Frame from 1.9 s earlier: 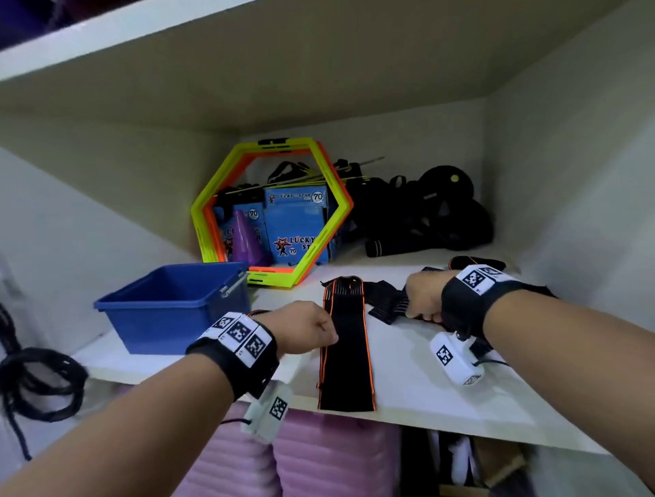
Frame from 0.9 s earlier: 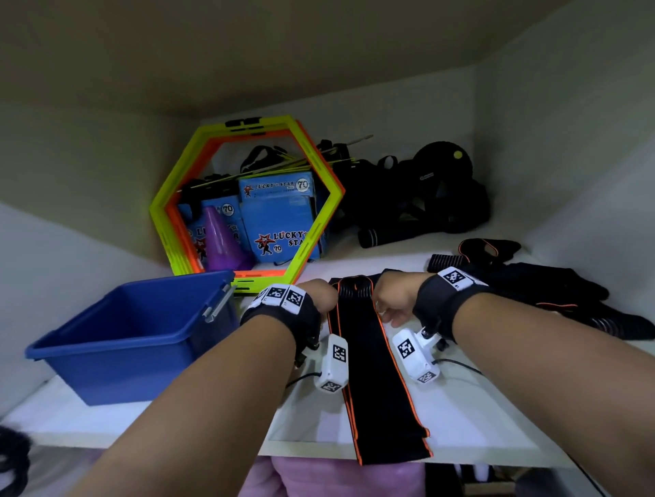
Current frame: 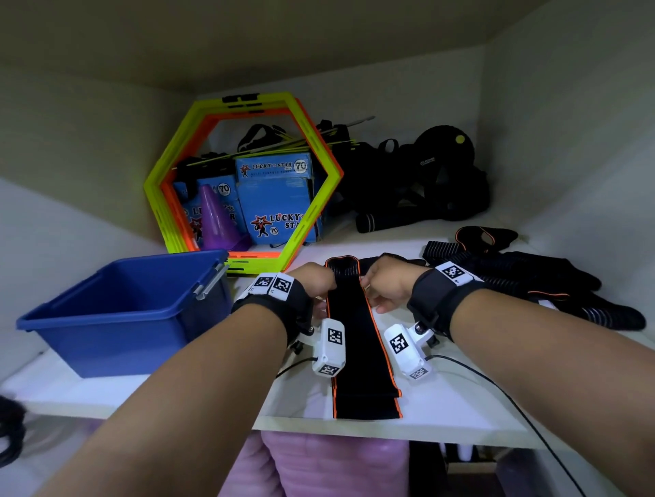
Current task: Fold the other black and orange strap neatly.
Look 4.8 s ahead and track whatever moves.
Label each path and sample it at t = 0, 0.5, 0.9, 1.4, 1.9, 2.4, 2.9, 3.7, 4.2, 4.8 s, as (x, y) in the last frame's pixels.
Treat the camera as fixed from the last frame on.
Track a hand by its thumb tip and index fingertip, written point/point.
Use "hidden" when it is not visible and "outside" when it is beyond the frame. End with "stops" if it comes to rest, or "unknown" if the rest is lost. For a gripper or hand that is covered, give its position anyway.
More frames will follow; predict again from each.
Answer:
black strap with orange edges: (359, 340) (358, 339) (357, 345) (359, 347) (352, 339) (350, 346) (343, 347) (345, 339) (358, 340) (354, 341)
left hand: (331, 290)/(336, 293) (332, 313)/(339, 317) (308, 379)/(332, 371) (346, 426)/(337, 401) (328, 390)/(321, 415) (334, 372)/(320, 409) (343, 381)/(344, 386) (335, 381)/(333, 395) (331, 358)/(312, 401) (337, 365)/(342, 346)
right hand: (370, 293)/(364, 293) (376, 317)/(368, 316) (407, 372)/(392, 375) (390, 427)/(379, 385) (384, 382)/(397, 403) (384, 367)/(410, 411) (385, 375)/(381, 372) (371, 371)/(407, 402) (385, 356)/(406, 394) (379, 366)/(378, 352)

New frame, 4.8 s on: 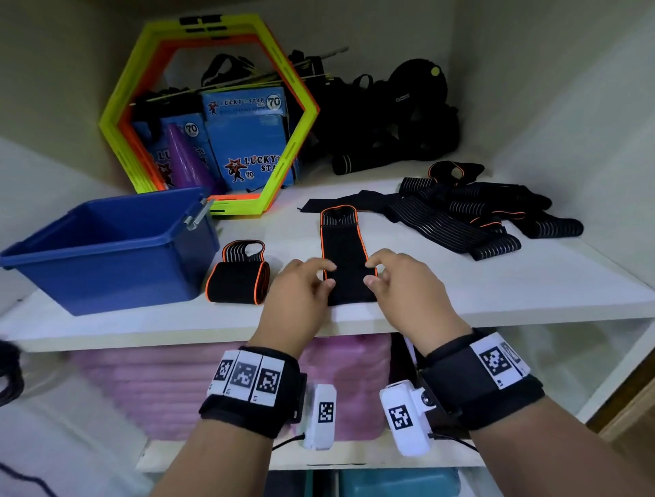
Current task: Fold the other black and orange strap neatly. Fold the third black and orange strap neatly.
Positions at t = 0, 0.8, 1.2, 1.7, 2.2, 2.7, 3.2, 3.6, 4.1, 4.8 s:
black strap with orange edges: (345, 256) (345, 257) (342, 260) (342, 261) (347, 264) (349, 269) (324, 274) (300, 277) (309, 273) (309, 273)
black strap with orange edges: (495, 201) (495, 201) (495, 201) (495, 201) (495, 201) (495, 201) (495, 201) (495, 201) (495, 201) (480, 196)
left hand: (330, 279)/(334, 263) (328, 269)/(311, 304) (333, 268)/(312, 298) (346, 294)/(330, 270) (321, 283)/(325, 293) (322, 271)/(316, 303) (302, 300)/(302, 287) (250, 304)/(255, 279) (265, 259)/(269, 246) (420, 161)/(415, 171)
right hand: (368, 276)/(366, 266) (369, 266)/(384, 296) (368, 269)/(377, 269) (351, 298)/(358, 266) (365, 274)/(385, 294) (371, 265)/(387, 291) (340, 273)/(354, 275) (314, 273)/(330, 289) (332, 272)/(349, 279) (521, 210)/(538, 211)

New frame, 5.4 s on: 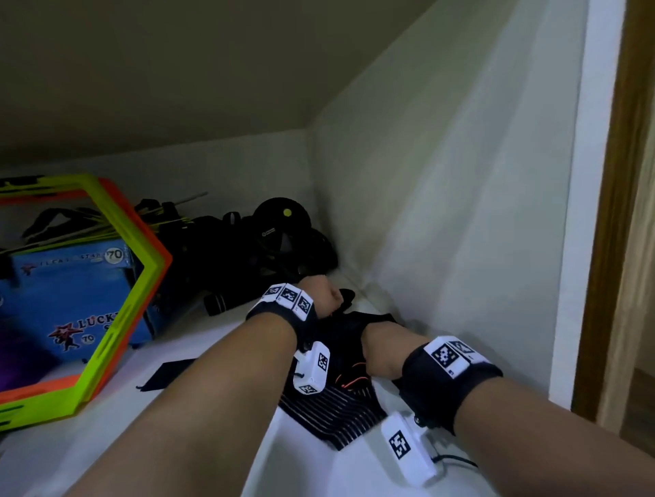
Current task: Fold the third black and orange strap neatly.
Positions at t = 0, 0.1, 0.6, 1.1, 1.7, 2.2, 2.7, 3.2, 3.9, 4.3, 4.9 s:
black strap with orange edges: (350, 343) (350, 346) (346, 353) (349, 320) (295, 277) (276, 289) (302, 338) (318, 313) (339, 371) (316, 440) (337, 493)
left hand: (336, 302)/(338, 306) (341, 304)/(346, 304) (341, 306)/(334, 304) (309, 253)/(316, 243) (233, 212)/(237, 194) (203, 280)/(203, 247) (241, 334)/(237, 294) (242, 315)/(236, 275) (191, 363)/(192, 337) (197, 465)/(215, 398) outside/(232, 494)
right hand: (373, 362)/(375, 362) (376, 360)/(375, 359) (378, 360)/(379, 360) (365, 280)/(366, 293) (313, 240)/(289, 235) (254, 229)/(259, 251) (294, 296)/(293, 303) (274, 391)/(311, 348) (276, 378)/(274, 327) (311, 428)/(304, 378) outside/(320, 435)

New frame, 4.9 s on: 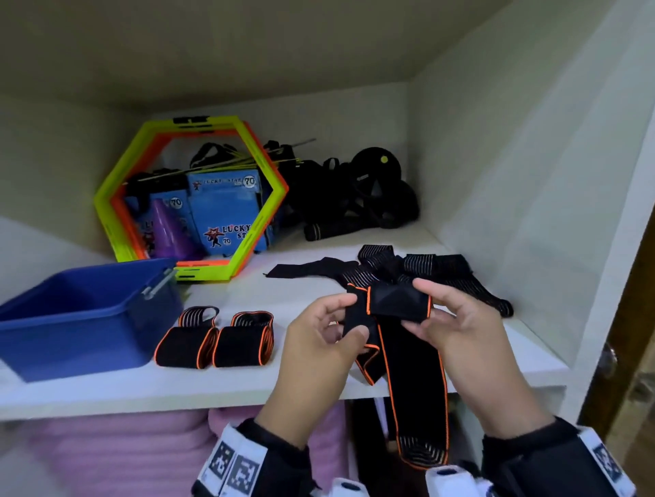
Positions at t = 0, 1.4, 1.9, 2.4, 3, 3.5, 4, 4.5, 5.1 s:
black strap with orange edges: (404, 354) (366, 411) (365, 398) (362, 301) (333, 281) (301, 158) (327, 301) (339, 327) (343, 329)
left hand: (366, 327)/(358, 296) (346, 305)/(355, 305) (342, 315)/(345, 285) (333, 276)/(313, 230) (309, 230)/(311, 203) (284, 136)/(266, 106) (329, 352)/(327, 341) (312, 367)/(326, 357) (321, 274)/(315, 264)
right hand: (420, 324)/(411, 282) (366, 347)/(375, 292) (368, 318)/(371, 281) (360, 201)/(362, 176) (320, 205)/(314, 189) (311, 142)/(310, 108) (368, 344)/(371, 336) (394, 370)/(373, 355) (352, 363)/(349, 339)

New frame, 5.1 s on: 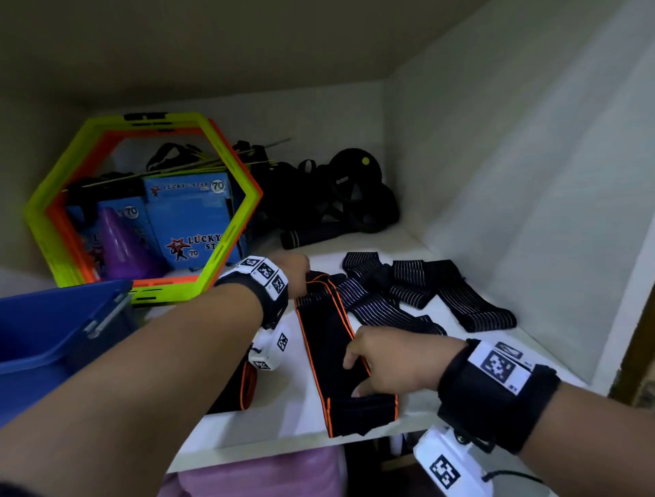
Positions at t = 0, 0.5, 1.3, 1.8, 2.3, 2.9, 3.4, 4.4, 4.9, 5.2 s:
black strap with orange edges: (336, 354) (337, 352) (337, 362) (321, 366) (319, 361) (322, 360) (319, 361) (312, 361) (317, 352) (324, 360)
left hand: (306, 290)/(299, 278) (297, 273)/(300, 273) (338, 336)/(338, 312) (290, 337)/(323, 351) (299, 434)/(296, 394) (304, 424)/(295, 402) (307, 410)/(302, 398) (308, 439)/(309, 396) (300, 415)/(303, 414) (298, 394)/(299, 424)
right hand: (352, 397)/(345, 366) (352, 400)/(345, 366) (351, 383)/(346, 357) (382, 384)/(355, 380) (352, 434)/(353, 424) (361, 409)/(359, 420) (353, 398)/(366, 413) (353, 428)/(343, 381) (347, 390)/(363, 409) (350, 380)/(385, 413)

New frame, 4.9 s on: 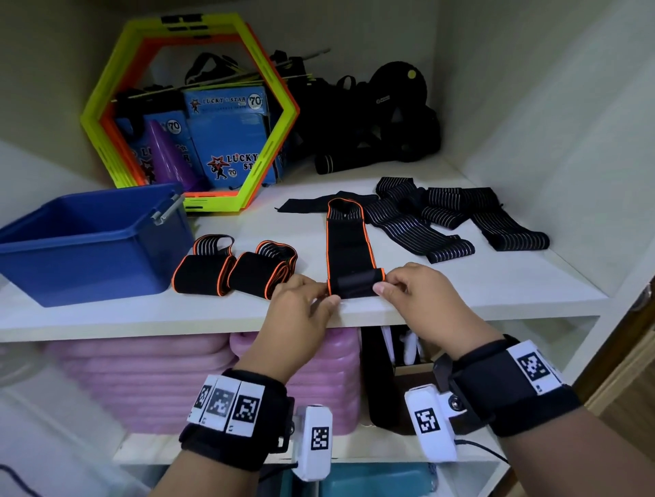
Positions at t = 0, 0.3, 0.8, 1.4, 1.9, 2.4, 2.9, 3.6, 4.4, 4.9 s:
black strap with orange edges: (262, 271) (262, 271) (262, 271) (262, 271) (262, 271) (262, 271) (262, 271) (262, 271) (266, 250) (271, 269)
black strap with orange edges: (350, 250) (356, 257) (351, 260) (349, 253) (353, 256) (362, 259) (366, 265) (368, 268) (345, 273) (311, 270)
left hand: (332, 299)/(334, 300) (331, 283)/(331, 307) (338, 289)/(340, 275) (341, 288)/(333, 291) (337, 271)/(327, 302) (344, 272)/(340, 256) (351, 306)/(349, 270) (343, 264)/(329, 300) (291, 272)/(307, 260) (261, 271)/(274, 251)
right hand: (375, 284)/(388, 300) (378, 275)/(407, 304) (377, 283)/(380, 263) (364, 291)/(379, 300) (372, 265)/(400, 298) (373, 275)/(387, 258) (379, 311)/(380, 277) (392, 259)/(410, 291) (350, 278)/(359, 256) (316, 272)/(326, 253)

